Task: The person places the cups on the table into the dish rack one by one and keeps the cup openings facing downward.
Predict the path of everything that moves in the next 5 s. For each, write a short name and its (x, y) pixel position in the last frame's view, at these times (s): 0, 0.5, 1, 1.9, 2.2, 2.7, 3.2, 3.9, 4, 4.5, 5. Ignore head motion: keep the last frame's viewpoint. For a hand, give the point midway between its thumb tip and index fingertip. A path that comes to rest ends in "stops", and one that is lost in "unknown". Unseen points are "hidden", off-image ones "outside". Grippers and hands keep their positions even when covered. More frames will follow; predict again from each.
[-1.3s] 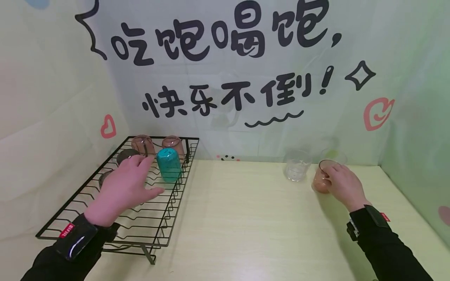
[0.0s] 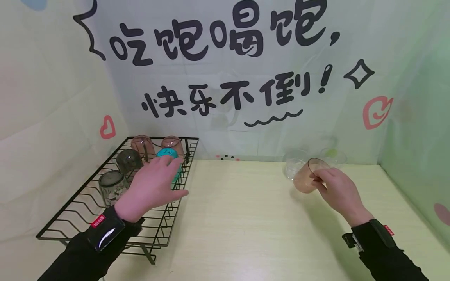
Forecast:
translucent pink cup: (309, 176) (298, 173) (289, 170) (278, 161) (275, 160) (272, 161) (267, 164) (263, 166) (263, 166) (262, 167) (260, 169)
left hand: (183, 175) (190, 173) (199, 170) (215, 165) (226, 163) (237, 165) (245, 165) (249, 167) stops
right hand: (306, 180) (298, 179) (290, 176) (285, 171) (285, 170) (282, 170) (279, 172) (274, 173) stops

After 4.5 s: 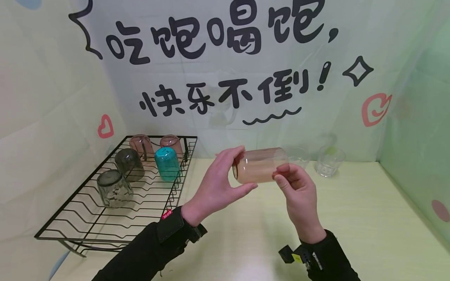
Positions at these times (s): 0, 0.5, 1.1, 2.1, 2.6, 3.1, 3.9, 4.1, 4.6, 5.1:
translucent pink cup: (259, 165) (257, 167) (248, 167) (232, 165) (224, 164) (212, 162) (195, 160) (190, 160) (176, 160) (163, 163)
left hand: (247, 167) (246, 168) (236, 168) (221, 164) (214, 163) (203, 161) (186, 158) (182, 158) (170, 157) (156, 160)

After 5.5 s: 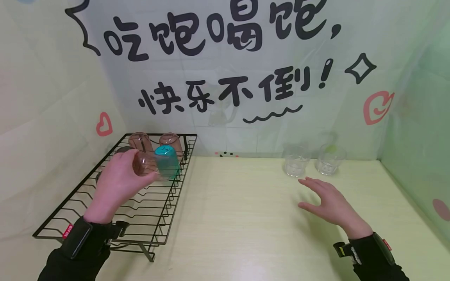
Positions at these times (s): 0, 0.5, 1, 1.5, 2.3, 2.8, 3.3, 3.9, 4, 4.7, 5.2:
translucent pink cup: (155, 166) (153, 177) (155, 183) (158, 186) (161, 187) (158, 185) stops
left hand: (150, 169) (147, 179) (151, 178) (154, 183) (163, 180) (161, 173) (161, 166) (172, 170) (174, 170) (189, 180) (195, 187)
right hand: (293, 191) (295, 191) (294, 190) (292, 188) (291, 182) (290, 177) (292, 171) (293, 166) (292, 166) (287, 165) (291, 167)

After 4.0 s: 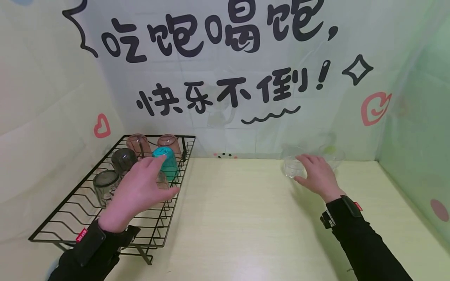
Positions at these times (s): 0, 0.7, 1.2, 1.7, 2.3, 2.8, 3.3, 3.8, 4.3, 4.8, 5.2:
clear faceted glass: (293, 162) (293, 162) (294, 166) (296, 171) (288, 170) (281, 167) (274, 163) (269, 161) (265, 160) stops
left hand: (172, 171) (187, 181) (194, 188) (198, 186) (208, 183) (218, 181) (226, 179) (233, 175) (237, 169) (242, 164) (243, 161)
right hand: (291, 166) (285, 166) (289, 168) (291, 172) (286, 173) (279, 173) (276, 171) (274, 171) (274, 174) stops

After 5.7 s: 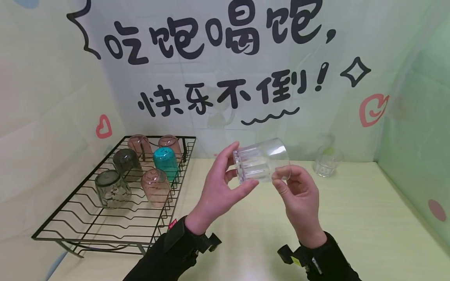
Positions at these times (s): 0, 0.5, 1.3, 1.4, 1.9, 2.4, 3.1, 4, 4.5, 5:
clear faceted glass: (262, 162) (260, 163) (254, 163) (252, 163) (243, 161) (228, 161) (209, 161) (181, 163) (168, 168) (153, 175)
left hand: (244, 162) (243, 163) (238, 164) (237, 164) (228, 162) (214, 162) (196, 162) (171, 162) (159, 164) (147, 169)
right hand: (271, 175) (270, 177) (275, 172) (277, 171) (281, 172) (284, 174) (287, 176) (293, 179) (299, 181) (303, 183)

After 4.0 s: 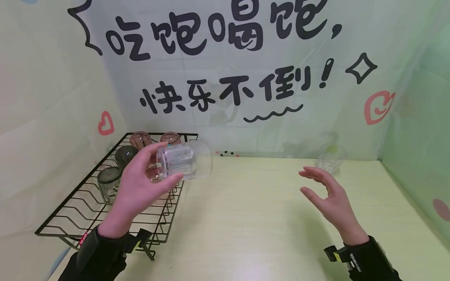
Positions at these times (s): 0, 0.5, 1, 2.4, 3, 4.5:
clear faceted glass: (184, 161) (170, 166) (155, 172) (117, 196) (106, 205) (100, 211)
left hand: (173, 160) (161, 162) (149, 167) (115, 187) (108, 193) (98, 198)
right hand: (296, 178) (302, 179) (306, 181) (312, 185) (318, 182) (329, 175)

